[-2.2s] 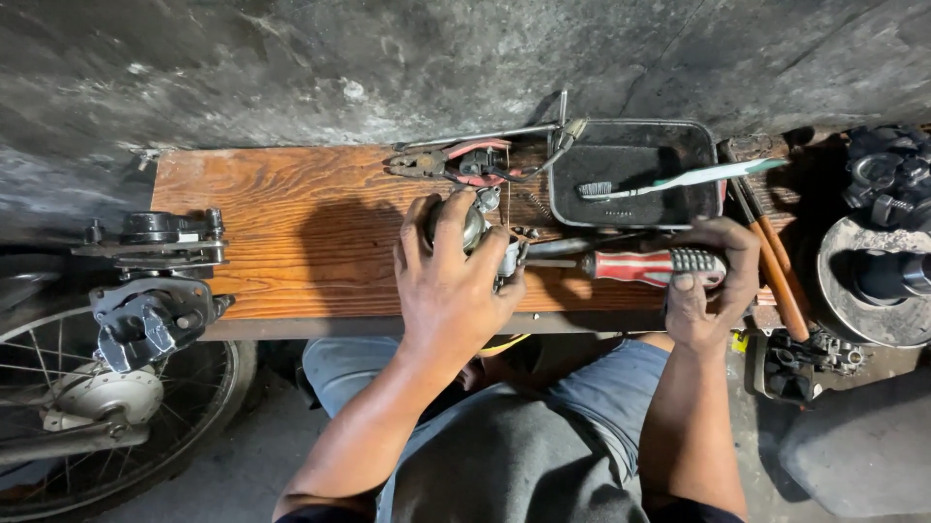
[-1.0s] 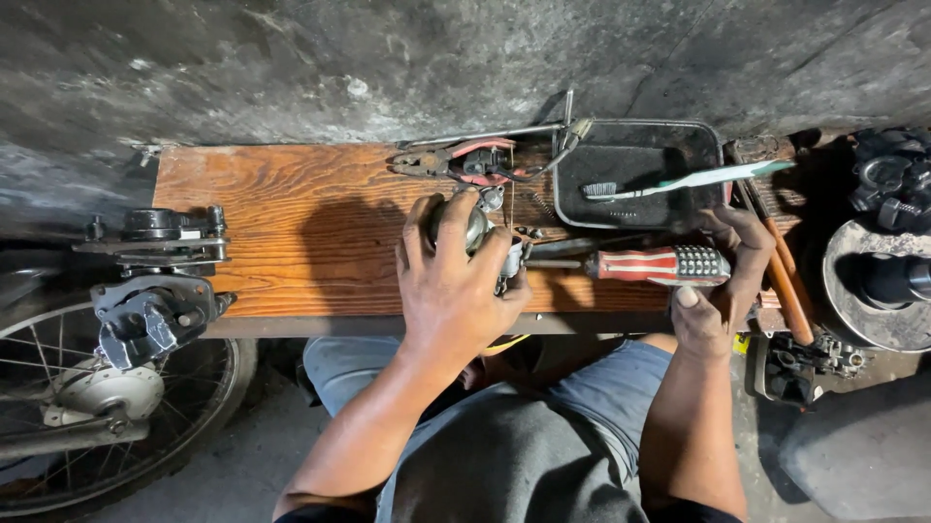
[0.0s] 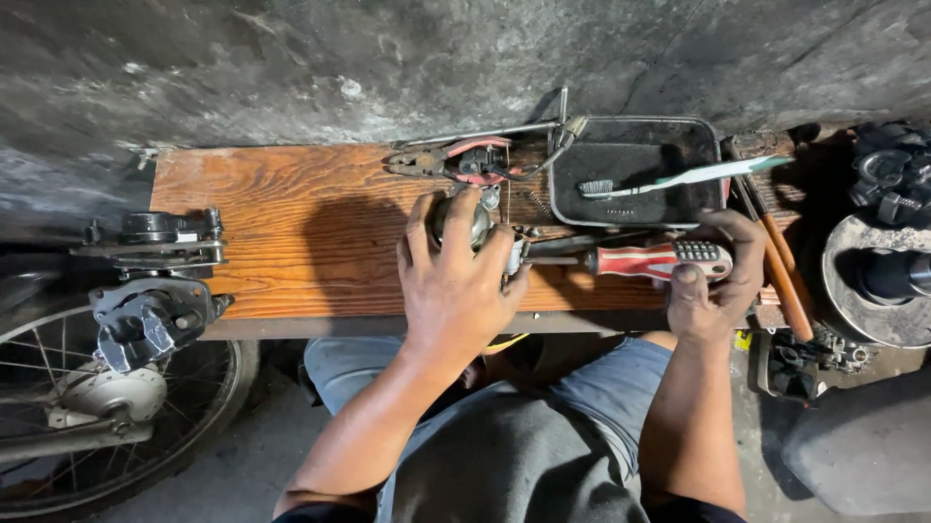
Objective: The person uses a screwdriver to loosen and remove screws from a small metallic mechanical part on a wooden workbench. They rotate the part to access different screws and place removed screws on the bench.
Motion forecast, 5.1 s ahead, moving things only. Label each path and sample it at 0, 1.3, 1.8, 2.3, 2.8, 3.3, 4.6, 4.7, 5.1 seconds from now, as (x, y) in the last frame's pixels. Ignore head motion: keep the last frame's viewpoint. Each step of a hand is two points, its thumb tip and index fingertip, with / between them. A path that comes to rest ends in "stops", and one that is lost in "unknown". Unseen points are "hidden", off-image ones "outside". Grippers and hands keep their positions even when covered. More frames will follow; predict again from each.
right hand: (688, 271)/(709, 219) (689, 276)/(705, 219) (700, 277)/(686, 232) (678, 285)/(713, 217) (684, 281)/(691, 239) (676, 286)/(709, 224) (675, 278)/(694, 251) stops

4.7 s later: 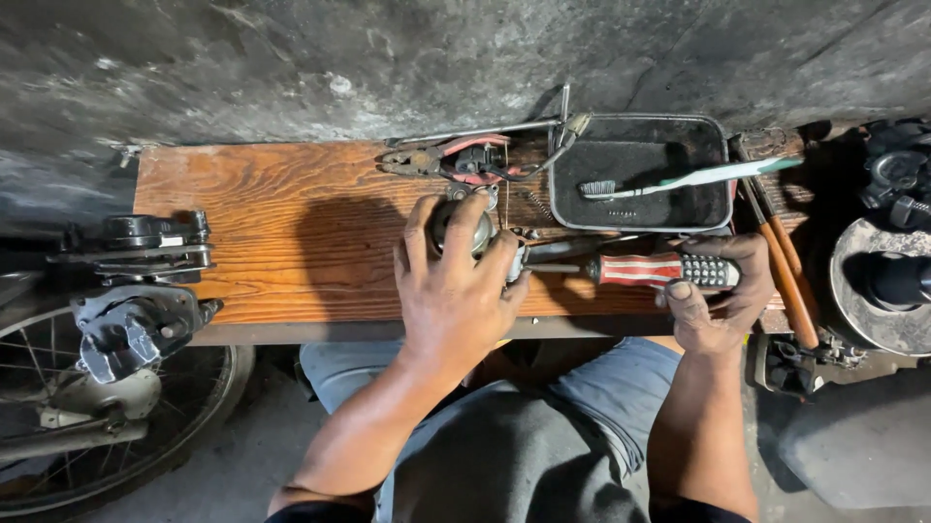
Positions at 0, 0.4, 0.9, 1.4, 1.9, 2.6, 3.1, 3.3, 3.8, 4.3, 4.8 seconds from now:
screwdriver with stars-and-stripes handle: (643, 270) (642, 271) (643, 271) (645, 267) (668, 274) (629, 268) (627, 277) (627, 281) (606, 286) (615, 290) (603, 290)
left hand: (522, 261)/(506, 245) (520, 257)/(506, 243) (523, 255)/(508, 244) (522, 257)/(511, 246) (525, 276)/(505, 197) (520, 278)/(503, 203) (524, 275)/(497, 205) (520, 276)/(476, 195) (513, 274)/(473, 207) (518, 266)/(486, 202) (519, 272)/(487, 203)
right hand: (682, 287)/(703, 254) (683, 280)/(701, 256) (683, 276)/(696, 254) (682, 272)/(695, 249) (722, 295)/(745, 265) (657, 290)/(686, 252) (657, 301)/(687, 277) (651, 304)/(665, 267) (617, 321)/(624, 277) (647, 319)/(634, 268) (615, 310)/(612, 270)

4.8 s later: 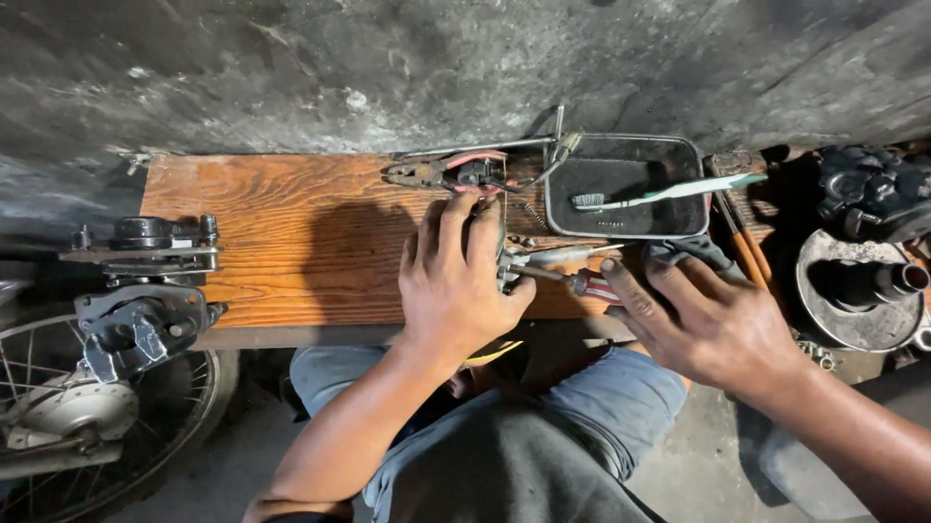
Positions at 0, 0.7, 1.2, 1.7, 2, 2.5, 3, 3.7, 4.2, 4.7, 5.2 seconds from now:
screwdriver with stars-and-stripes handle: (599, 288) (606, 290) (606, 288) (605, 289) (609, 289) (608, 294) (609, 292) (648, 314) (640, 252) (615, 307) (623, 297)
metal carburetor with round cap: (474, 254) (477, 254) (478, 253) (476, 255) (477, 255) (475, 255) (478, 254) (431, 267) (445, 282) (446, 283) (464, 277)
left hand: (520, 274)/(493, 207) (523, 269)/(498, 208) (522, 269)/(496, 209) (525, 270)/(497, 211) (520, 266)/(500, 210) (524, 264)/(497, 210) (526, 267)/(499, 213) (476, 293)/(404, 209) (488, 295)/(410, 241) (496, 298)/(406, 244) (507, 295)/(438, 230)
right hand: (610, 307)/(608, 268) (617, 308)/(614, 274) (604, 304)/(612, 265) (605, 295)/(618, 262) (611, 302)/(626, 258) (590, 306)/(628, 264) (590, 304)/(633, 273) (654, 354)/(763, 280) (723, 246)/(755, 212) (747, 308)/(679, 296) (722, 337)/(700, 277)

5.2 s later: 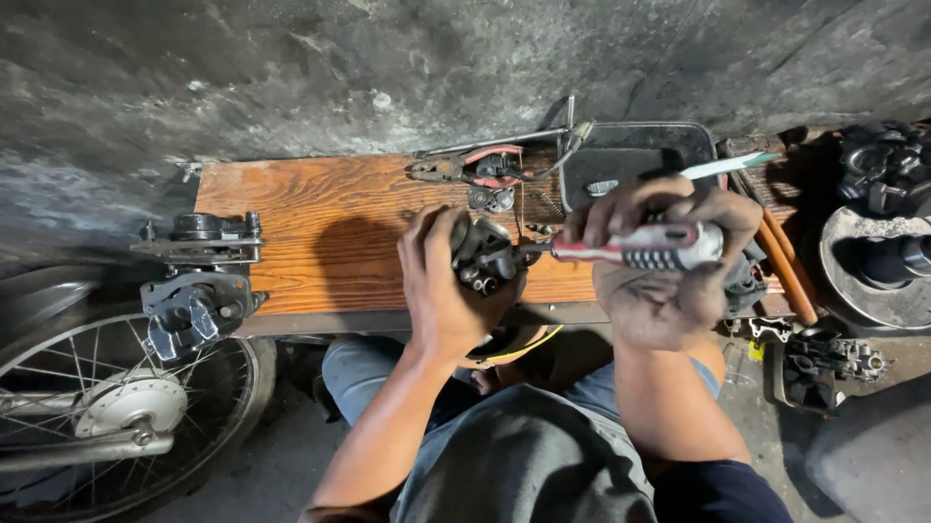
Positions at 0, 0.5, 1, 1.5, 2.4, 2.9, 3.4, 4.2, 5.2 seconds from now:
screwdriver with stars-and-stripes handle: (618, 248) (641, 245) (636, 257) (635, 256) (636, 249) (642, 248) (640, 250) (690, 240) (664, 247)
metal carburetor with round cap: (479, 256) (499, 233) (506, 225) (506, 224) (501, 223) (505, 225) (504, 226) (491, 225) (462, 231)
left hand: (521, 273)/(453, 210) (513, 275)/(496, 182) (519, 257)/(507, 174) (534, 256)/(508, 172) (520, 259)/(504, 172) (522, 260)/(505, 174) (525, 258)/(506, 175) (515, 242)/(459, 159) (476, 256)/(431, 147)
right hand: (708, 274)/(689, 226) (679, 264)/(684, 222) (658, 288)/(668, 232) (655, 285)/(668, 232) (650, 269)/(672, 223) (655, 267)/(677, 227) (656, 265)/(677, 226) (727, 257)/(738, 228) (689, 256)/(710, 236)

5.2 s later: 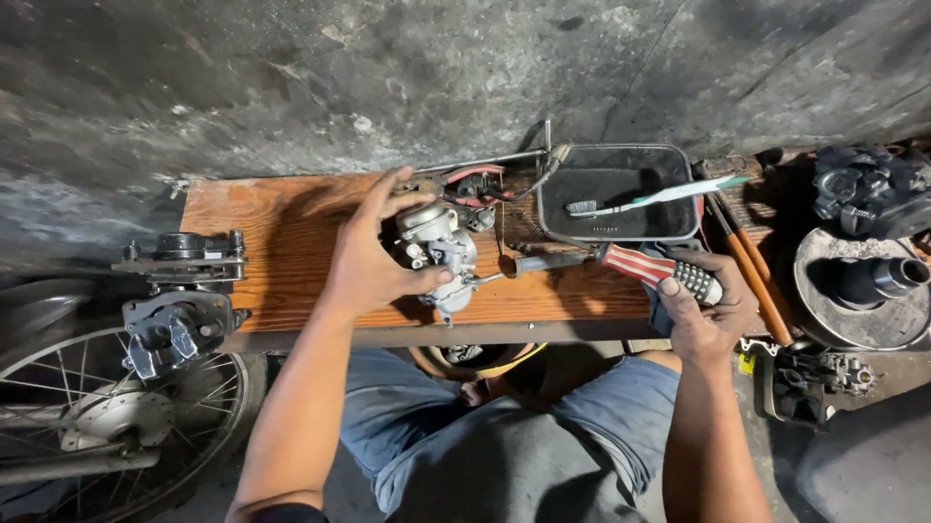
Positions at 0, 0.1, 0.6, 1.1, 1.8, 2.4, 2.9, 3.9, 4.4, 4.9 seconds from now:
screwdriver with stars-and-stripes handle: (640, 267) (640, 267) (589, 290) (575, 277) hidden hidden (543, 280) hidden hidden hidden
metal carburetor with round cap: (438, 253) (430, 251) (426, 241) (461, 249) (454, 254) (442, 263) (451, 258) (466, 257) (472, 256) (474, 255)
left hand: (451, 277)/(407, 170) (443, 276)/(399, 166) (454, 270)/(404, 179) (488, 271)/(468, 201) (486, 279)/(451, 211) (481, 288)/(442, 221) (475, 272)/(456, 214) (476, 260)/(494, 236) stops
right hand: (662, 277)/(684, 257) (669, 280)/(686, 257) (610, 304)/(613, 283) (588, 305)/(592, 280) (528, 244)/(530, 240) (511, 255)/(515, 238) (519, 251)/(519, 238) (516, 257)/(515, 253) (526, 246)/(524, 251) (519, 251)/(520, 256)

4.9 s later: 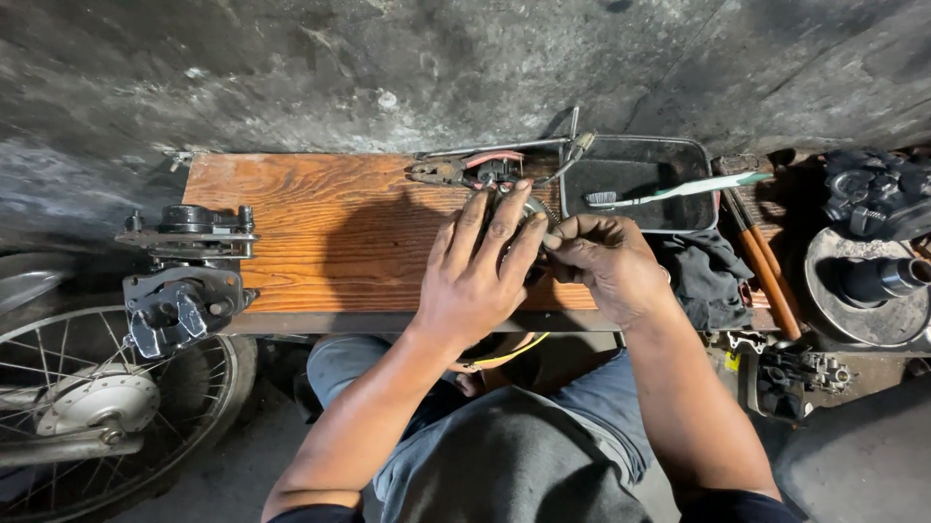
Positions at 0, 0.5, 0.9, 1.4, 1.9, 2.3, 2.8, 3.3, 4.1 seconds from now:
screwdriver with stars-and-stripes handle: hidden hidden (606, 273) (631, 267) (726, 177) (681, 172) (668, 173) (670, 181) (672, 181)
left hand: (515, 248)/(542, 220) (518, 245)/(540, 227) (549, 264)/(530, 238) (523, 280)/(523, 227) (520, 271)/(522, 226) (526, 271)/(528, 238) (528, 270)/(529, 245) (527, 271)/(529, 246) (527, 272)/(538, 252)
right hand: (547, 239)/(547, 244) (539, 234)/(549, 238) (618, 295)/(634, 255) (651, 294)/(664, 248) (790, 180)/(833, 117) (727, 173)/(771, 100) (717, 176)/(754, 95) (722, 188)/(764, 99) (713, 190)/(763, 105)

